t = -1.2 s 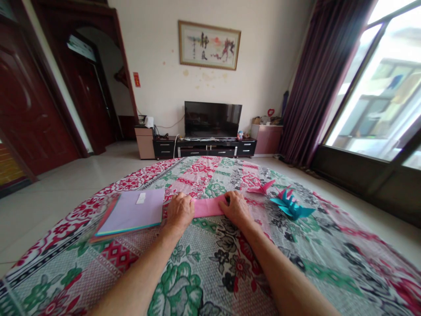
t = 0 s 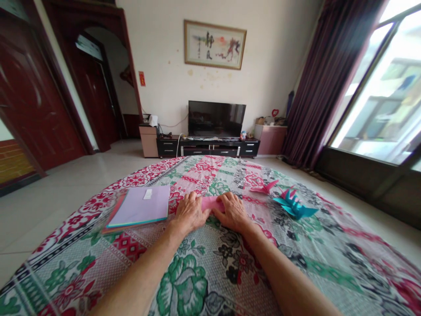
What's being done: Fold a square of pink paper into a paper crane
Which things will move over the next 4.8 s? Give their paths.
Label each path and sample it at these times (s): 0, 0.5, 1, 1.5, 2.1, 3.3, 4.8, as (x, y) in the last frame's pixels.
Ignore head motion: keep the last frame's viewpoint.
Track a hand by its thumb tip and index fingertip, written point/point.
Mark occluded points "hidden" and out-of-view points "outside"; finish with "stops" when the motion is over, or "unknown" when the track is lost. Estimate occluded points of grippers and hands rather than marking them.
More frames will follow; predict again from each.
pink origami paper sheet: (210, 205) (213, 205) (212, 205) (213, 205) (220, 186) (217, 180) (217, 176)
left hand: (208, 210)/(202, 202) (198, 211)/(202, 205) (190, 206)/(201, 205) (201, 204)/(197, 196) (200, 186)/(198, 182) (206, 189)/(206, 193) (203, 185)/(198, 178)
right hand: (214, 209)/(217, 202) (230, 209)/(225, 199) unknown

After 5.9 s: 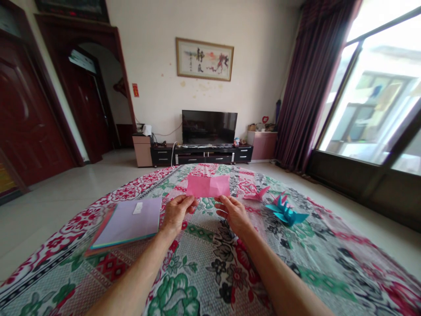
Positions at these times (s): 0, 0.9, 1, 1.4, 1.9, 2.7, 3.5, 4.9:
pink origami paper sheet: (209, 186) (211, 194) (211, 195) (213, 203) (213, 200) (213, 189) (215, 192) (213, 200)
left hand: (195, 196)/(195, 199) (198, 201)/(196, 204) (197, 201)/(195, 204) (204, 207)/(201, 212) (202, 206)/(201, 206) (199, 195)/(196, 196) (204, 197)/(205, 197) (204, 200)/(206, 199)
right hand: (222, 197)/(219, 199) (224, 201)/(220, 203) (223, 202)/(221, 205) (219, 207)/(221, 210) (221, 204)/(223, 204) (224, 196)/(228, 196) (223, 197)/(223, 196) (219, 203)/(216, 198)

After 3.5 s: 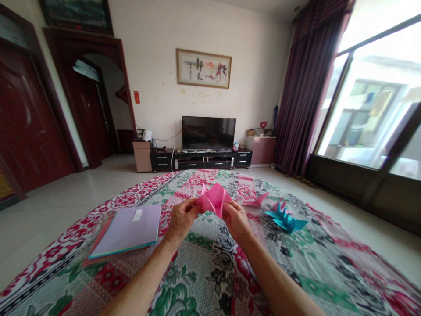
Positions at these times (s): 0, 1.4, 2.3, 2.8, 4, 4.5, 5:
pink origami paper sheet: (214, 199) (212, 207) (210, 212) (211, 210) (207, 201) stops
left hand: (203, 204)/(204, 204) (203, 207)/(205, 206) (203, 210)/(206, 207) (205, 207)/(206, 203) (199, 203)/(193, 191) (195, 204)/(190, 191) (198, 204)/(196, 201)
right hand: (222, 204)/(222, 203) (218, 210)/(215, 205) (216, 212)/(215, 213) (216, 211)/(214, 209) (218, 207)/(217, 206) (215, 208)/(215, 206) (215, 209)/(214, 207)

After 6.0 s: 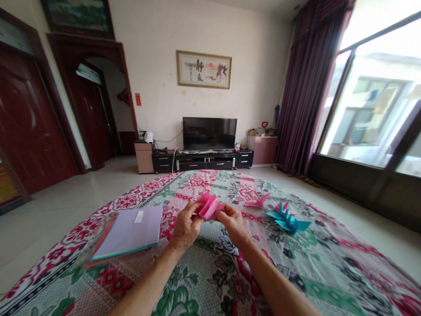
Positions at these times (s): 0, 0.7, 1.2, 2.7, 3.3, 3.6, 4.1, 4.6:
left hand: (199, 216)/(206, 207) (206, 213)/(202, 199) (204, 213)/(203, 200) (206, 212)/(210, 210) (204, 211)/(206, 208) (208, 215)/(206, 203) (206, 213)/(208, 211) (210, 218)/(211, 217)
right hand: (216, 213)/(214, 210) (214, 211)/(214, 205) (212, 210)/(211, 207) (213, 214)/(212, 212) (212, 212)/(211, 211) (215, 208)/(214, 207) (220, 204)/(219, 204) (218, 204)/(218, 207)

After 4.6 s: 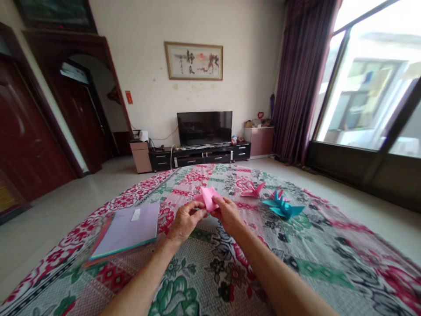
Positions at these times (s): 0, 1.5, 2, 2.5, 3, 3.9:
pink origami paper sheet: (210, 198) (200, 193) (197, 198) (190, 196) stops
left hand: (206, 211)/(207, 209) (196, 198)/(195, 192) (191, 195)/(192, 198) (185, 195)/(184, 195) stops
right hand: (213, 196)/(214, 199) (202, 205)/(202, 199) (200, 210)/(201, 203) stops

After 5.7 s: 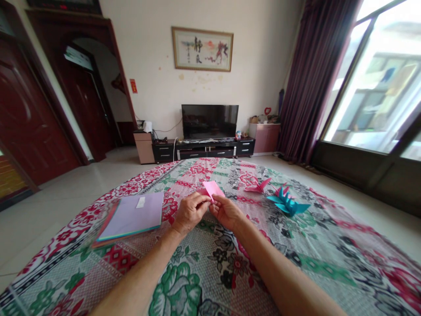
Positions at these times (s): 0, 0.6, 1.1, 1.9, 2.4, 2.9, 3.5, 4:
pink origami paper sheet: (212, 190) (214, 191) (213, 191) (214, 185) (210, 188) (212, 192) (209, 193) (210, 201)
left hand: (211, 205)/(211, 201) (207, 201)/(210, 201) (206, 202)/(208, 204) (207, 195)/(206, 198) (204, 192)/(205, 192) (205, 193)/(205, 198) (202, 191)/(202, 194) (206, 198)/(208, 195)
right hand: (212, 196)/(214, 197) (214, 195)/(214, 195) (214, 194)/(215, 196) (213, 190)/(214, 189) (210, 194)/(209, 191) (213, 193)/(211, 191) (211, 195)/(210, 193) (209, 204)/(210, 206)

